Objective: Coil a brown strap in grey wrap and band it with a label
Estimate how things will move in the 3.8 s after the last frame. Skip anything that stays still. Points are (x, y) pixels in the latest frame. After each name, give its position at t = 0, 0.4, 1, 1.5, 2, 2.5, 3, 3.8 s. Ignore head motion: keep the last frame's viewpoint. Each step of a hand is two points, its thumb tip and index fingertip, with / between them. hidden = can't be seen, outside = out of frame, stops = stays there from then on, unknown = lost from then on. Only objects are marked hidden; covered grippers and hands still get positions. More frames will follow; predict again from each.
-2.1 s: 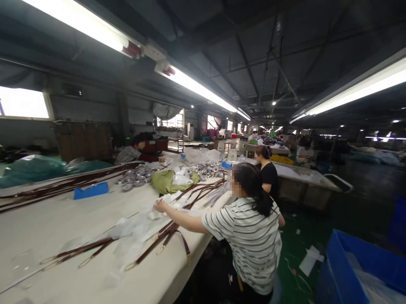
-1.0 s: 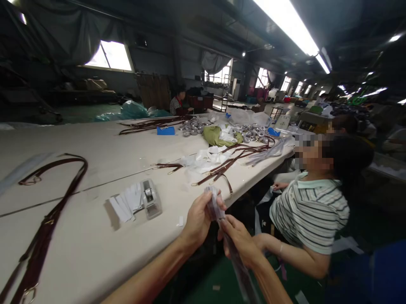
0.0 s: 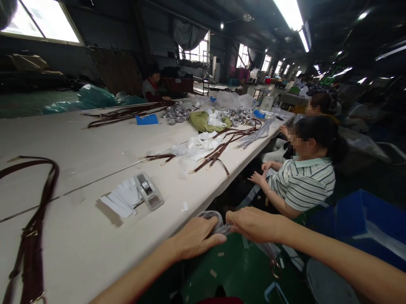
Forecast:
brown strap in grey wrap: (214, 223) (216, 240) (205, 235) (179, 231) (131, 285) outside (54, 274) (52, 288)
left hand: (226, 235)/(216, 237) (221, 235)/(223, 253) (191, 215)/(185, 256) (162, 219)/(160, 258) (114, 282)/(127, 279) outside (46, 288)/(71, 262) (48, 293)/(52, 296)
right hand: (233, 230)/(232, 228) (234, 227)/(237, 232) (215, 222)/(209, 225) (191, 226)/(190, 232) (158, 259)/(153, 262) (77, 296)/(84, 290) (52, 276)/(67, 292) (115, 231)/(118, 234)

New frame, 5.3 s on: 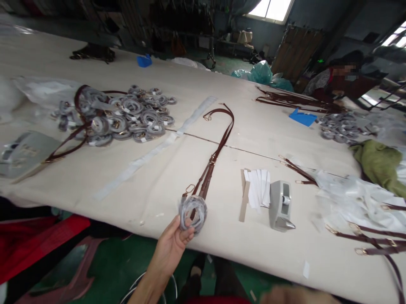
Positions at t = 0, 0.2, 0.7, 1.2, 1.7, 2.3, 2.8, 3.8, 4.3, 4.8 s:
brown strap in grey wrap: (193, 213) (187, 218) (182, 226) (181, 225) (191, 224) (241, 247) (292, 279) outside outside outside
white and tan paper label strip: (244, 201) (244, 201) (243, 198) (245, 192) (246, 197) (236, 223) (275, 239) outside outside outside
left hand: (182, 220)/(185, 217) (174, 225)/(179, 220) (169, 238)/(172, 231) (167, 237)/(168, 231) (178, 227)/(176, 229) (235, 253)/(234, 241) (290, 279)/(278, 287) outside outside outside
right hand: (258, 246)/(254, 244) (249, 210)/(253, 225) (241, 202)/(244, 203) (242, 200)/(242, 205) (251, 214)/(248, 218) (243, 251)/(235, 261) (295, 293)/(279, 299) outside outside outside

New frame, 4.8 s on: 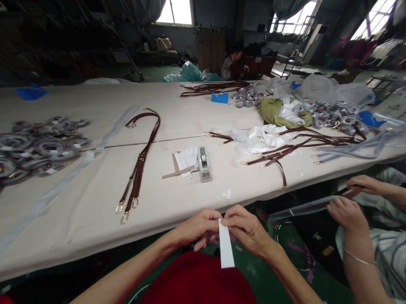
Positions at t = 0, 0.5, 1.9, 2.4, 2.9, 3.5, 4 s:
brown strap in grey wrap: (219, 232) (223, 209) (153, 187) (157, 177) (161, 169) (172, 168) (181, 170)
white and tan paper label strip: (226, 244) (227, 221) (149, 187) (153, 178) (158, 169) (168, 170) (177, 172)
left hand: (225, 228)/(220, 234) (221, 205)/(219, 215) (146, 187)/(150, 195) unknown
right hand: (229, 227)/(219, 226) (239, 214)/(234, 213) (207, 170)/(209, 173) (208, 172)/(207, 176) (185, 167)/(188, 175) (165, 168)/(172, 177) (178, 172)/(180, 180)

